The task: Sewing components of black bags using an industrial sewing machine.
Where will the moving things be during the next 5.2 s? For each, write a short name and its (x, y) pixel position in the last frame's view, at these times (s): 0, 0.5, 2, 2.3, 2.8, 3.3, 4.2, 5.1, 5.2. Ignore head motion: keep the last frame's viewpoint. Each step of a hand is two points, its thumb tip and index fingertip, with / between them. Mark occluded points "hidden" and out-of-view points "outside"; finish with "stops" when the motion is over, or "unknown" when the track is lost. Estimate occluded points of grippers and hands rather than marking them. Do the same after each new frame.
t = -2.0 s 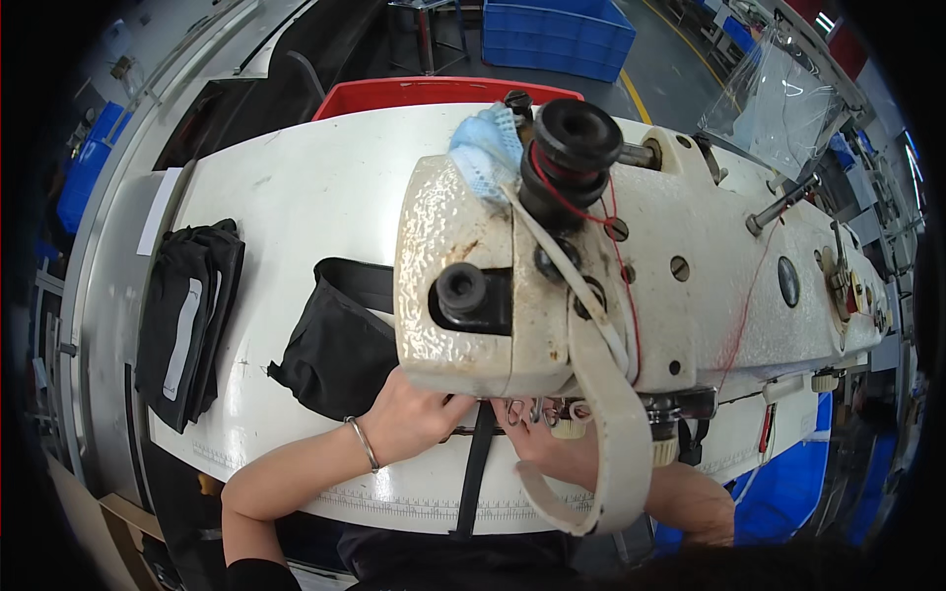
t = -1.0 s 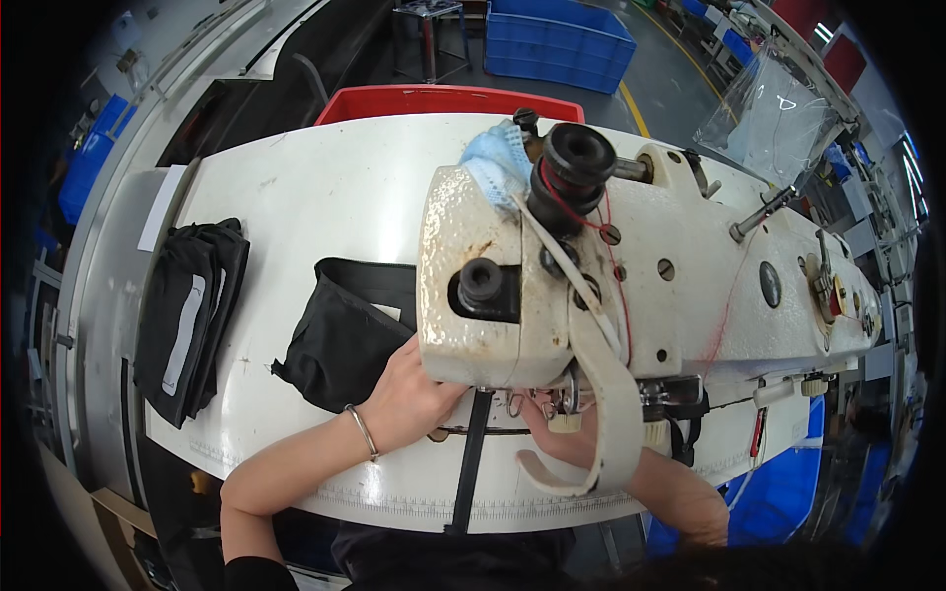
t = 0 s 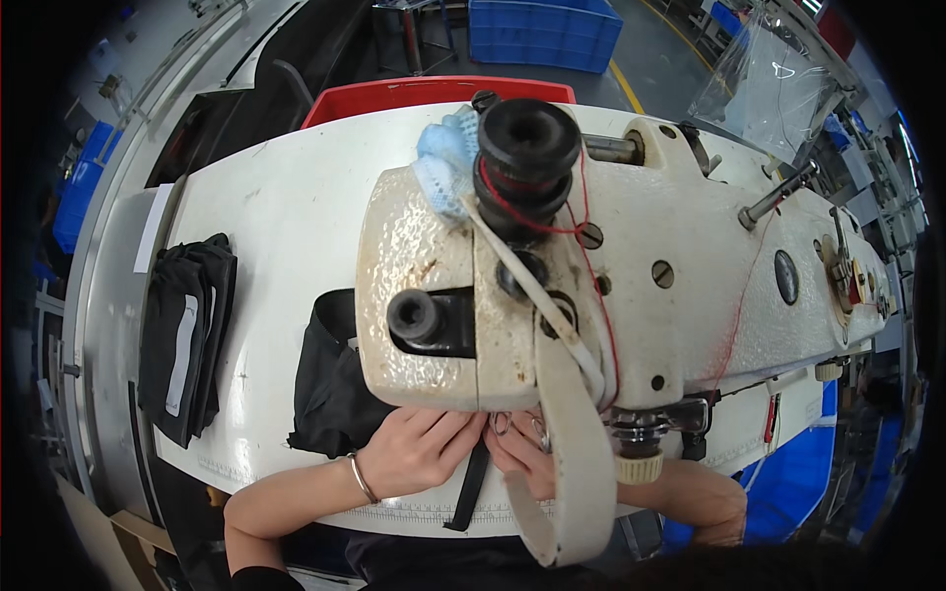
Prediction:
black fabric pouch: (334, 372) (332, 363) (417, 428) (417, 427) (411, 419) (351, 302) hidden (381, 255) (382, 253)
black fabric strip: (471, 476) (478, 461) (488, 427) (488, 427) (490, 419) hidden hidden hidden hidden
left hand: (452, 441)/(478, 415) (455, 422)/(471, 406) (461, 521)/(475, 505) (466, 519)/(481, 502) (459, 490)/(484, 463) (438, 400)/(453, 380) (453, 429)/(473, 405) (461, 383)/(469, 360) (457, 382)/(467, 358)
right hand: (528, 449)/(497, 428) (512, 440)/(494, 422) (524, 525)/(510, 507) (525, 525)/(511, 506) (525, 495)/(511, 475) (517, 427)/(513, 415) (529, 426)/(524, 416) (535, 407)/(511, 389) (530, 409)/(526, 393)

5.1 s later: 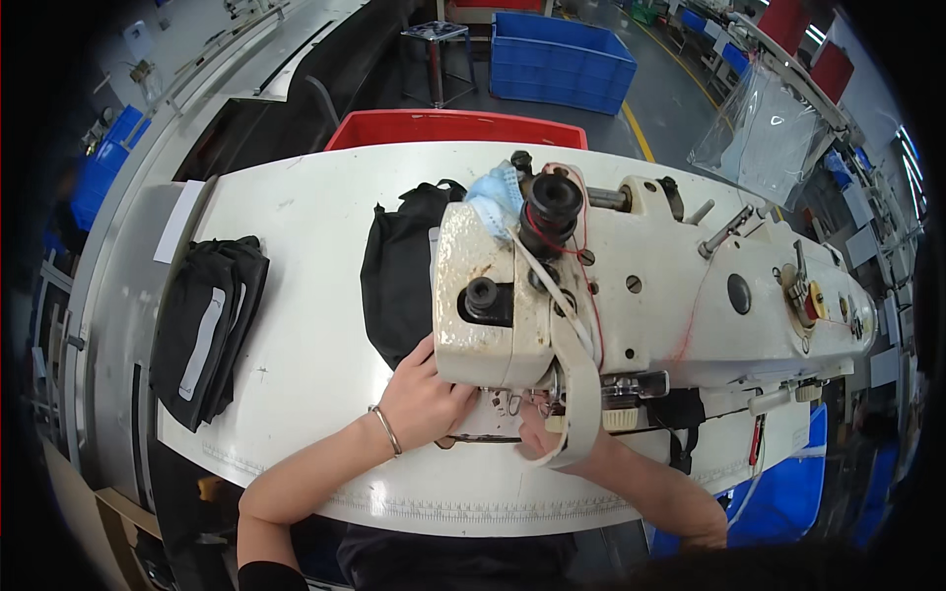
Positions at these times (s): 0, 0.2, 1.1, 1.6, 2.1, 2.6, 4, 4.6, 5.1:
black fabric pouch: (402, 273) (403, 271) (635, 525) (699, 507) (656, 515) hidden hidden hidden hidden
pile of sewn black pouches: hidden hidden (714, 528) (714, 528) (672, 543) (674, 561) (753, 485) (762, 488) (752, 484)
blue plastic bin with white strap: (772, 495) (772, 495) (772, 495) (772, 495) (747, 532) (747, 540) (760, 539) stops
left hand: (466, 395)/(474, 374) (462, 394)/(473, 372) outside (503, 537)/(529, 539) (628, 561)/(659, 551) (621, 565)/(640, 558) (617, 563)/(642, 553) (610, 565)/(630, 555) (618, 568)/(639, 557)
right hand: (532, 421)/(511, 402) (527, 422)/(524, 407) (651, 555)/(648, 535) (701, 522)/(713, 505) (651, 533)/(679, 517) (651, 539)/(651, 531) (739, 489)/(723, 486) (721, 477)/(759, 475) (709, 470)/(740, 456)

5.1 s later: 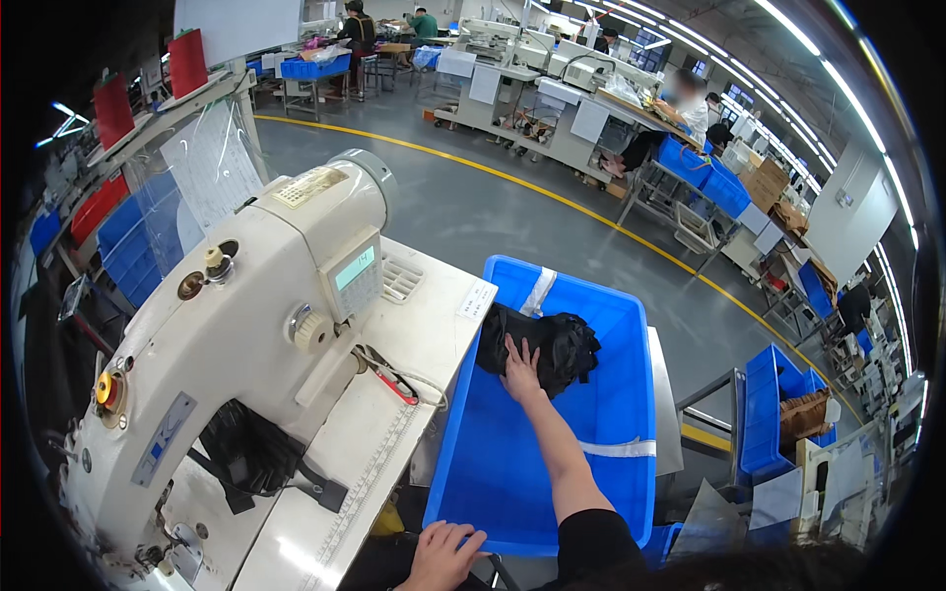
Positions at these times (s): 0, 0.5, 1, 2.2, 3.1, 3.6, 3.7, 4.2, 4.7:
blue plastic bin with white strap: (550, 411) (533, 432) (477, 464) stops
left hand: (483, 555)/(482, 534) (488, 539)/(481, 516) (461, 575)/(459, 556) unknown
right hand: (502, 380)/(508, 343) (484, 540)/(490, 517) (507, 484)/(519, 474) unknown

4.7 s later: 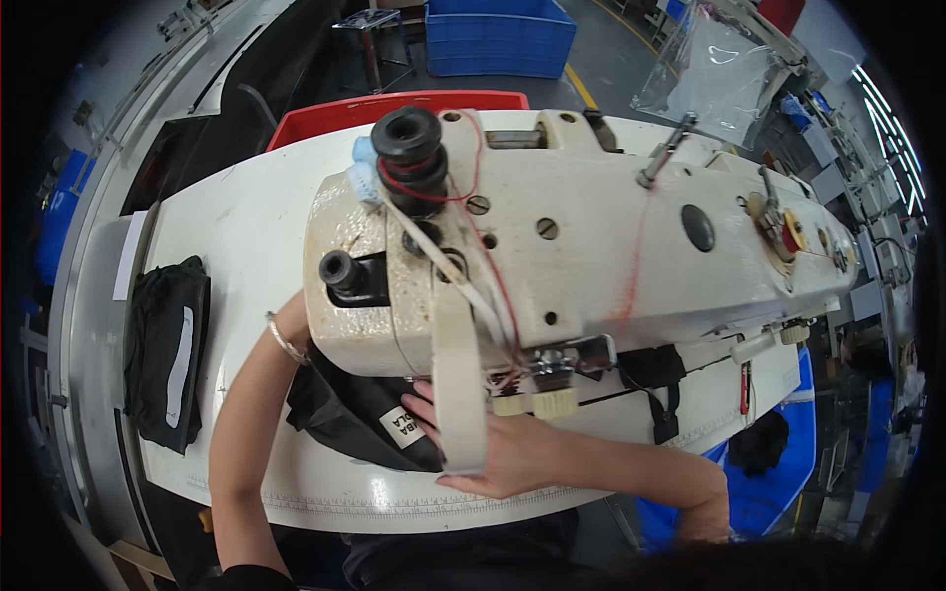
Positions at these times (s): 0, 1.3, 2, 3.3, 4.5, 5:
black fabric pouch: (367, 414) (370, 383) (370, 383) (370, 383) (313, 356) (298, 354)
black fabric strip: hidden (709, 378) (491, 530) (477, 536) (467, 462) (465, 468)
left hand: (410, 256)/(414, 250) (627, 427)/(635, 423) (394, 529)/(411, 515) (458, 534)/(466, 519) (439, 412)/(441, 385) (407, 388)/(418, 365)
right hand: (447, 469)/(432, 436) (687, 412)/(685, 409) (571, 560)/(555, 551) (484, 543)/(468, 520) (499, 410)/(478, 391) (474, 434)/(449, 407)

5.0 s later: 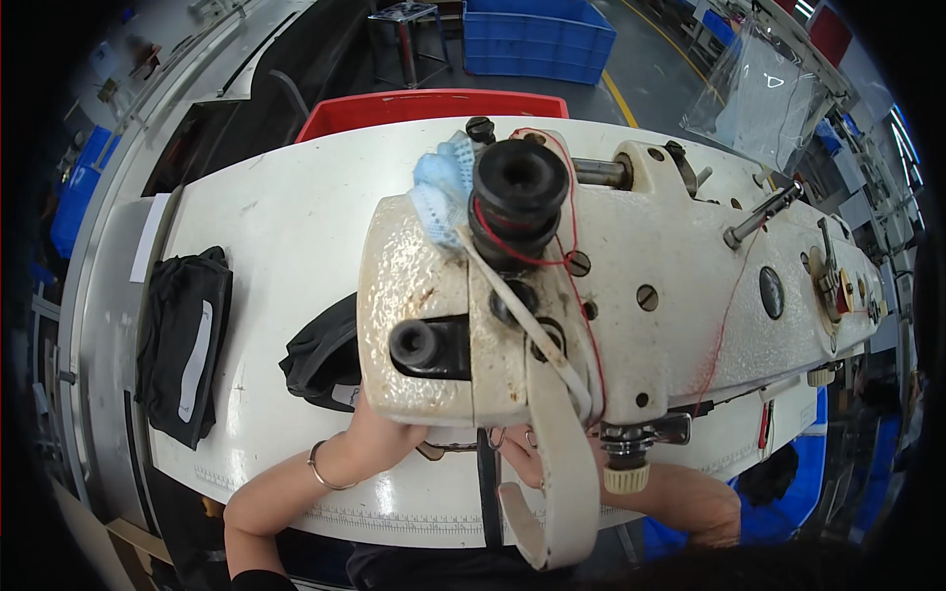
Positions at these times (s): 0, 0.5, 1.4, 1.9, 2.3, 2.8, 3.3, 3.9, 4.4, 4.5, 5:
black fabric pouch: (325, 358) (329, 361) (329, 362) (327, 369) (337, 346) (334, 343) (370, 345) (363, 371) (339, 407) (333, 411) (322, 380)
black fabric strip: (489, 488) (487, 489) (489, 490) (487, 491) (486, 483) (488, 488) (497, 464) (482, 486) (486, 504) (485, 506) (482, 488)
left hand: (440, 405)/(452, 382) (438, 428)/(465, 405) (438, 427)/(469, 403) (449, 436)/(471, 411) (448, 419)/(473, 395) (442, 428)/(468, 398) (440, 447)/(454, 421) (444, 444)/(457, 427) (449, 466)/(470, 442) (451, 469)/(470, 446) (441, 437)/(460, 420)
right hand: (499, 451)/(478, 424) (492, 448)/(483, 420) (493, 450)/(484, 427) (495, 458)/(475, 434) (523, 464)/(509, 442) (497, 445)/(487, 416) (540, 418)/(516, 397) (504, 446)/(487, 429) (517, 476)/(517, 469) (519, 470)/(519, 468) (497, 446)/(488, 441)

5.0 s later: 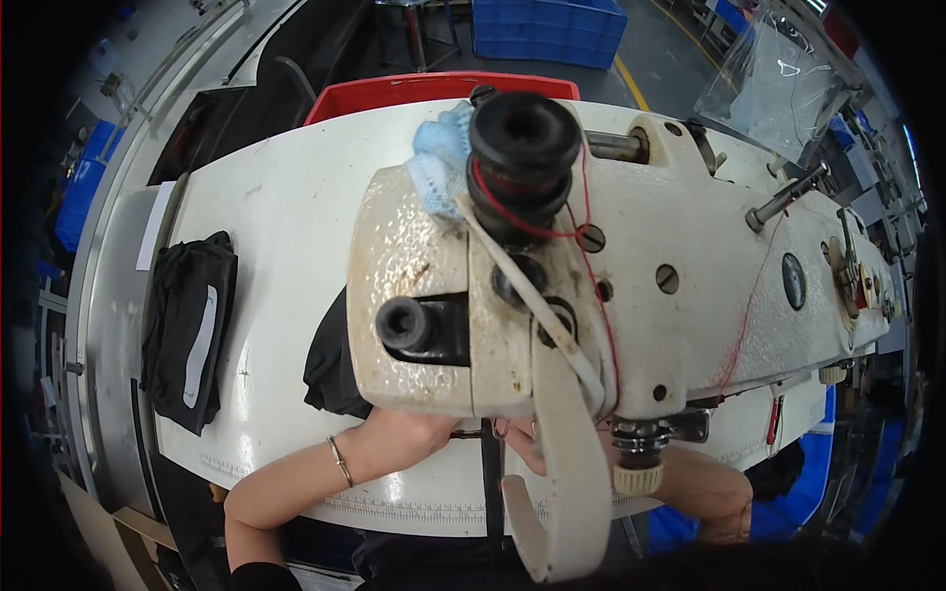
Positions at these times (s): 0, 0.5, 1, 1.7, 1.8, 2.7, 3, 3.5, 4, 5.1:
black fabric pouch: (331, 362) (407, 420) (401, 425) (421, 422) (421, 423) (419, 426) (422, 427) (407, 413) (352, 260) (362, 270)
black fabric strip: (492, 476) (493, 447) (501, 448) (500, 447) (498, 448) (493, 444) (495, 440) (489, 412) hidden hidden
left hand: (451, 423)/(471, 406) (440, 543)/(441, 536) (425, 521)/(438, 504) (452, 538)/(477, 525) (454, 536)/(477, 522) (458, 531)/(479, 515) (460, 530)/(483, 514) (464, 469)/(487, 438) (458, 416)/(475, 388) (453, 409)/(481, 379)
right hand: (508, 432)/(499, 427) (496, 558)/(476, 533) (514, 545)/(504, 529) (518, 556)/(506, 535) (517, 556)/(506, 535) (511, 556)/(503, 536) (513, 557)/(504, 536) (518, 491)/(509, 469) (522, 446)/(518, 429) (516, 428)/(500, 400)

